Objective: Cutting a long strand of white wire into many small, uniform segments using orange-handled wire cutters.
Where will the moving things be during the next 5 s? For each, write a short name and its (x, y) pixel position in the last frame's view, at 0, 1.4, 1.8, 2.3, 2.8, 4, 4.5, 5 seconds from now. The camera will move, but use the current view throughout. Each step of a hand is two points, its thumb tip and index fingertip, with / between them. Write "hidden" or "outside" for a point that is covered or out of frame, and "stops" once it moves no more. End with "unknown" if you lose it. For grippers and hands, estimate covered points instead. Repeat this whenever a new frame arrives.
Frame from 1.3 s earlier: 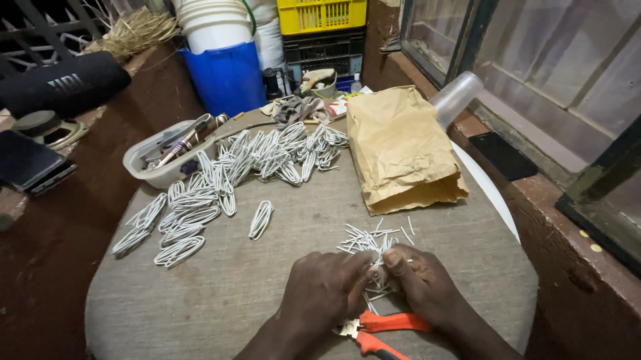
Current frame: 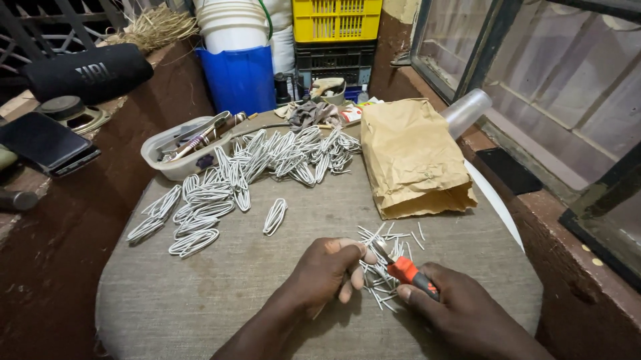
orange-handled wire cutters: (404, 269) (414, 262) (416, 270) (403, 262) (399, 265) (414, 259) (410, 264) (418, 261)
short white wire strand: (369, 245) (375, 250) (371, 248) (368, 245) (368, 251) (366, 261) (363, 253) (365, 253)
left hand: (360, 250)/(374, 263) (368, 251)/(380, 267) (361, 253)/(379, 262) (368, 250)/(375, 264) (358, 253)/(383, 269) (366, 272)/(377, 284) (362, 256)/(356, 287) (365, 258)/(361, 275)
right hand: (402, 291)/(406, 294) (397, 277)/(396, 280) (403, 287)/(412, 300) (405, 281)/(415, 275) (391, 282)/(398, 272) (399, 269)/(413, 272) (396, 277)/(411, 295) (405, 278)/(412, 274)

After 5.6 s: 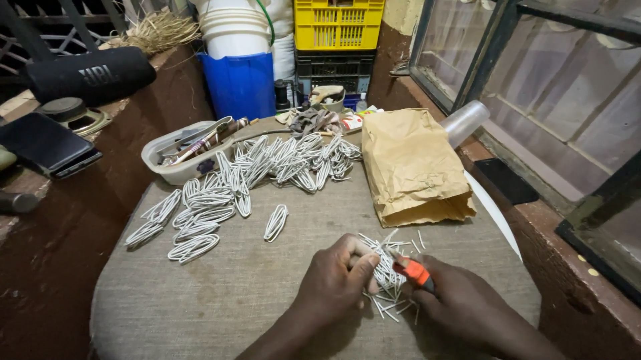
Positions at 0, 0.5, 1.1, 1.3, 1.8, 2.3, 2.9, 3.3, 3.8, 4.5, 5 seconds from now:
orange-handled wire cutters: (414, 271) (404, 272) (398, 272) (400, 272) (419, 279) (426, 289) (482, 257) (483, 264) (440, 274) (377, 326) (377, 326)
coiled white wire strand: (275, 223) (275, 223) (275, 223) (275, 223) (275, 223) (275, 223) (275, 223) (275, 223) (275, 214) (326, 230) (328, 252)
pile of cut white wire segments: (388, 272) (388, 272) (388, 272) (388, 272) (388, 272) (388, 272) (402, 275) (400, 266) (380, 269) stops
left hand: (377, 256)/(379, 273) (382, 262)/(375, 270) (378, 258)/(377, 268) (377, 260)/(366, 271) (372, 261)/(364, 278) (363, 265)/(372, 224) (419, 344)/(383, 243) (403, 290)/(384, 235) (289, 215)/(262, 195) (328, 221)/(327, 196) (341, 216)/(342, 233)
right hand: (407, 290)/(404, 276) (390, 286)/(394, 284) (377, 289)/(374, 252) (381, 281)/(396, 281) (404, 296)/(408, 307) (435, 311)/(433, 306) (461, 253)/(443, 259) (446, 270)/(437, 265) (424, 296)/(414, 271) (337, 210)/(333, 202) (333, 232)/(343, 237)

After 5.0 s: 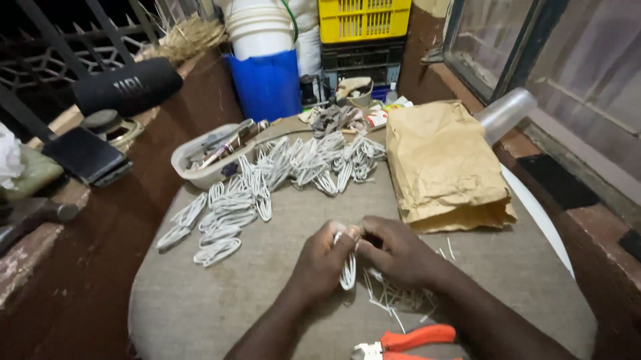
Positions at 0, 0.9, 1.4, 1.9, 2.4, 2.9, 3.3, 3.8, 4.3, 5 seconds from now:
coiled white wire strand: (347, 263) (380, 253) (378, 262) (366, 247) (358, 248) (340, 241) (353, 278) (345, 280) (355, 269) (377, 251)
left hand: (358, 228)/(359, 245) (405, 285)/(370, 238) (381, 278)/(368, 272) (369, 251)/(355, 252) (373, 255)/(345, 247) (357, 239)/(330, 240) (357, 240)/(358, 277) (345, 230)/(348, 271) (335, 236)/(347, 232) (371, 265)/(359, 265)
right hand: (352, 242)/(363, 247) (376, 216)/(382, 223) (363, 236)/(367, 247) (383, 211)/(378, 224) (377, 217)/(370, 230) (378, 215)/(369, 221) (374, 212)/(374, 224) (376, 213)/(373, 217) (407, 191)/(400, 188) (427, 179)/(422, 184)

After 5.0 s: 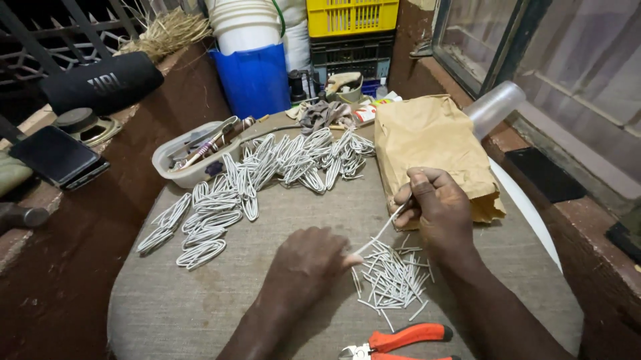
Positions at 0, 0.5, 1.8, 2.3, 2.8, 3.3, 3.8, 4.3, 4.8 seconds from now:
coiled white wire strand: (365, 247) (364, 243) (342, 234) (343, 245) (346, 242) (349, 249) (336, 246) (349, 239) (349, 237)
left hand: (359, 262)/(346, 262) (364, 260)/(343, 261) (335, 268)/(306, 278) (333, 256)/(306, 273) (336, 256)/(317, 270) (340, 263)/(322, 275) (331, 255)/(326, 263) (332, 257)/(334, 240) (336, 264)/(333, 261)
right hand: (413, 173)/(409, 178) (400, 183)/(397, 184) (383, 216)/(372, 200) (369, 239)/(394, 237) (389, 225)/(395, 244) (408, 203)/(364, 228) (401, 223)/(362, 239) (399, 211)/(383, 207) (414, 358)/(422, 351)

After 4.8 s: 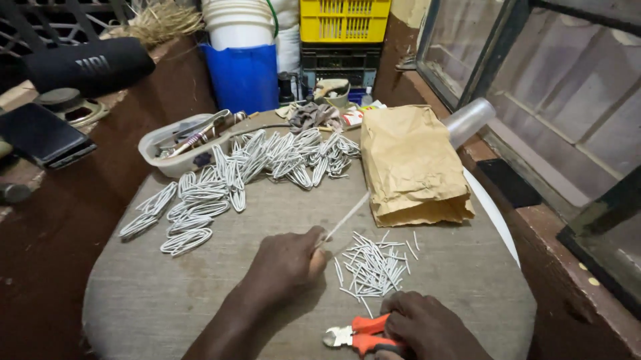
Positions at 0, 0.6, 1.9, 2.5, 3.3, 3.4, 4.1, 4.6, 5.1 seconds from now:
orange-handled wire cutters: (367, 335) (419, 285) (402, 275) (417, 274) (411, 287) (408, 285) (394, 272) (411, 266) (409, 272)
coiled white wire strand: (335, 229) (363, 245) (365, 260) (361, 265) (364, 263) (364, 261) (360, 258) (359, 263) (358, 264)
left hand: (322, 254)/(319, 252) (350, 260)/(356, 237) (368, 265)/(373, 257) (360, 272)/(346, 284) (362, 272)/(349, 287) (362, 271)/(350, 285) (360, 266)/(352, 275) (361, 268)/(345, 283) (354, 268)/(359, 283)
right hand: (390, 344)/(398, 337) (424, 297)/(400, 312) (396, 296)/(413, 293) (399, 284)/(402, 272) (403, 307)/(403, 293) (403, 307)/(393, 274) (383, 287)/(387, 275) (393, 273)/(401, 276) (392, 284)/(388, 283)

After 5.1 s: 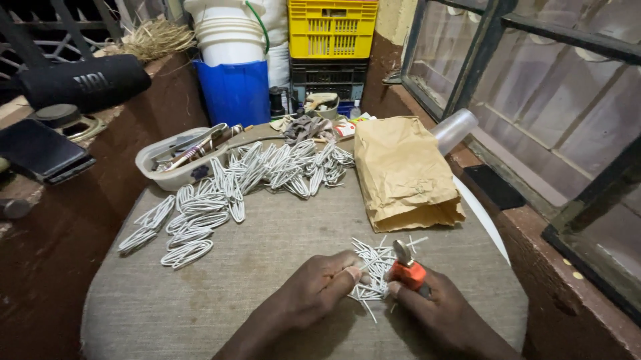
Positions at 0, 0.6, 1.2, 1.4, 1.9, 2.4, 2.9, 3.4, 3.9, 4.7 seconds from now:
orange-handled wire cutters: (409, 273) (401, 289) (397, 283) (395, 287) (405, 282) (406, 276) (403, 291) (386, 326) (385, 338) (385, 338)
coiled white wire strand: (361, 267) (357, 261) (365, 264) (365, 266) (355, 268) (359, 266) (341, 250) (336, 257) (355, 286) (322, 276)
left hand: (357, 271)/(363, 286) (362, 266)/(348, 281) (366, 273)/(353, 287) (366, 272)/(355, 287) (371, 273)/(372, 267) (372, 274)/(350, 267) (343, 247)/(352, 272) (347, 260)/(348, 262) (375, 299)/(371, 283) (320, 229)/(321, 247)
right hand: (392, 286)/(388, 285) (400, 309)/(393, 299) (389, 297)/(390, 271) (380, 302)/(378, 278) (398, 299)/(395, 293) (390, 289)/(404, 284) (397, 312)/(389, 305) (378, 354)/(378, 316) (370, 272)/(363, 278) (386, 264)/(387, 284)

